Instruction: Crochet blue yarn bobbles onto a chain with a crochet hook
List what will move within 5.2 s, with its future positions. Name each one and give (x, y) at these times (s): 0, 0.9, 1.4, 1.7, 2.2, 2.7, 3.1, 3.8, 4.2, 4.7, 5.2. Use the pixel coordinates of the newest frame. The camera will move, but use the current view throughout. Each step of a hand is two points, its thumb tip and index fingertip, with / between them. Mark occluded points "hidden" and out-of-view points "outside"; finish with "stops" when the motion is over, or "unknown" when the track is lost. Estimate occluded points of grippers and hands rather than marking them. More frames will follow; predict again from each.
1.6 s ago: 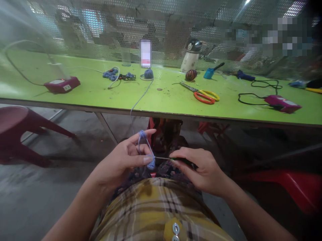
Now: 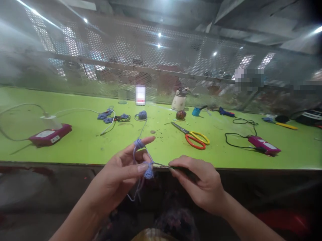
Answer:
crochet hook with green grip: (169, 167) (163, 123) (163, 122) (164, 125) (160, 127) (159, 128) (161, 125) (162, 126) (162, 125) (160, 127) (162, 125)
blue yarn crochet piece: (149, 171) (156, 124) (153, 120) (152, 122) (153, 127) (153, 131) (153, 129) (148, 126) (151, 132) (155, 132) (149, 125)
left hand: (149, 164)/(152, 139) (158, 123)/(164, 111) (154, 116)/(154, 108) (153, 122)/(150, 123) (153, 130)/(155, 110) (154, 132)/(153, 112) (157, 122)/(143, 111) (151, 120)/(142, 109) (155, 125)/(149, 113) (157, 130)/(152, 109) (152, 119)/(143, 107)
right hand: (174, 173)/(170, 171) (163, 121)/(163, 125) (164, 124)/(162, 124) (165, 125)/(163, 126) (159, 126)/(161, 131) (158, 127)/(160, 132) (161, 126)/(161, 128) (164, 127)/(162, 129) (162, 125)/(163, 129) (159, 125)/(161, 131) (164, 126)/(163, 127)

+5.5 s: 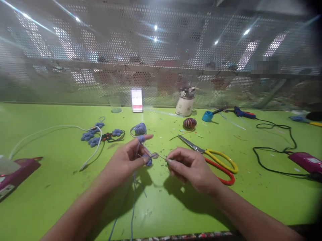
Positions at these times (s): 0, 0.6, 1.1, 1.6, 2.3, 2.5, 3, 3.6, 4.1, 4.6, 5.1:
crochet hook with green grip: (167, 160) (164, 160) (163, 161) (167, 151) (165, 154) (165, 154) (166, 157) (168, 161) (166, 163) (167, 160) (170, 157)
blue yarn crochet piece: (148, 161) (157, 171) (157, 170) (163, 160) (157, 160) (158, 161) (155, 160) (155, 163) (155, 164) (155, 163) (159, 163)
left hand: (154, 157)/(152, 135) (162, 167)/(145, 130) (158, 167)/(152, 130) (159, 161)/(159, 135) (157, 155)/(149, 134) (158, 158)/(150, 134) (155, 156)/(151, 136) (154, 157)/(153, 138) (155, 157)/(153, 139) (155, 158)/(152, 138) (159, 159)/(153, 137)
right hand: (168, 162)/(169, 164) (164, 161)/(164, 162) (164, 163)/(156, 159) (168, 153)/(163, 148) (167, 157)/(161, 153) (167, 157)/(161, 153) (167, 161)/(159, 156) (174, 164)/(158, 159) (176, 167)/(157, 161) (176, 164)/(159, 157) (172, 162)/(161, 155)

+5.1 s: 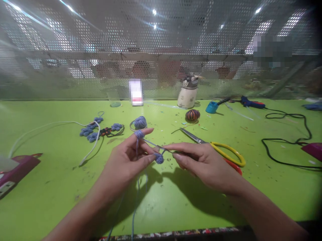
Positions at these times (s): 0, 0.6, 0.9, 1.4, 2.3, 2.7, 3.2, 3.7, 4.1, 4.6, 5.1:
crochet hook with green grip: (170, 151) (171, 154) (170, 157) (170, 157) (169, 155) (171, 153) (169, 157) (169, 160) stops
blue yarn crochet piece: (159, 158) (162, 161) (162, 162) (162, 165) (162, 165) (162, 162) (160, 161) (159, 162) (159, 161) (156, 157) (159, 157)
left hand: (158, 154)/(152, 131) (162, 156)/(153, 132) (162, 156)/(154, 133) (162, 161)/(156, 138) (163, 161)/(153, 135) (161, 159)/(152, 134) (159, 157)/(153, 136) (159, 158)/(154, 137) (159, 157)/(156, 137) (154, 159)/(159, 139) (160, 156)/(143, 129)
right hand: (173, 157)/(160, 149) (163, 161)/(162, 163) (163, 165)/(163, 166) (160, 170)/(165, 168) (160, 165)/(163, 162) (170, 158)/(160, 149) (184, 163)/(161, 157) (186, 165)/(160, 159) (186, 165)/(160, 159) (172, 163)/(157, 156) (166, 161)/(156, 155)

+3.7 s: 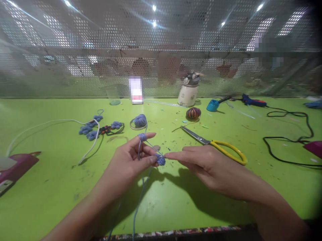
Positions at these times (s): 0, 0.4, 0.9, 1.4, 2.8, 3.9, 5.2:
left hand: (160, 156)/(155, 136) (160, 155)/(157, 135) (155, 157)/(160, 136) (161, 154)/(144, 126) (159, 159)/(163, 148) (155, 157)/(156, 156) (161, 158)/(139, 122)
right hand: (188, 163)/(162, 157) (188, 163)/(161, 157) (173, 162)/(159, 154) (167, 159)/(158, 153) (171, 158)/(160, 149) (171, 158)/(160, 149) (166, 161)/(158, 155)

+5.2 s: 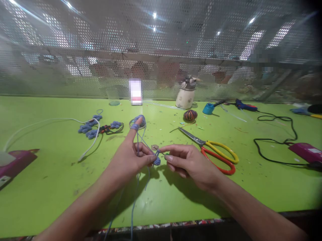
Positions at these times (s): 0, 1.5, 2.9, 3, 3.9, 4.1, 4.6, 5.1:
crochet hook with green grip: (165, 155) (163, 149) (171, 158) (172, 158) (166, 154) (167, 155) (165, 155) (169, 147)
blue yarn crochet piece: (157, 160) (160, 153) (150, 164) (151, 164) (160, 164) (160, 165) (159, 161) (162, 156)
left hand: (159, 155)/(139, 121) (162, 151)/(143, 123) (152, 157)/(142, 121) (152, 157)/(144, 122) (161, 158)/(154, 128) (162, 159)/(154, 128) (158, 159)/(161, 130) (164, 150)/(155, 131)
right hand: (164, 158)/(157, 153) (165, 151)/(162, 150) (178, 160)/(167, 157) (177, 162)/(168, 159) (167, 156)/(158, 147) (167, 158)/(157, 147) (163, 156)/(155, 149) (168, 150)/(161, 141)

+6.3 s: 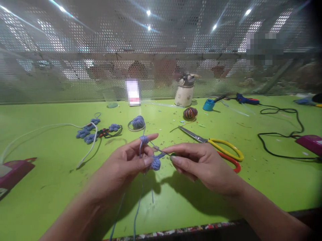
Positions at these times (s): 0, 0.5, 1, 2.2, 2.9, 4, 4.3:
crochet hook with green grip: (171, 155) (165, 161) (164, 160) (160, 155) (169, 160) (167, 156) (167, 156)
left hand: (158, 155)/(158, 135) (158, 157)/(159, 138) (157, 157)/(158, 137) (154, 154)/(154, 138) (155, 156)/(156, 142) (160, 158)/(157, 133) (160, 157)/(155, 133)
right hand: (171, 159)/(159, 151) (184, 166)/(160, 161) (186, 166)/(158, 160) (176, 163)/(155, 154) (169, 165)/(155, 156) (167, 160)/(156, 152) (167, 160)/(158, 150)

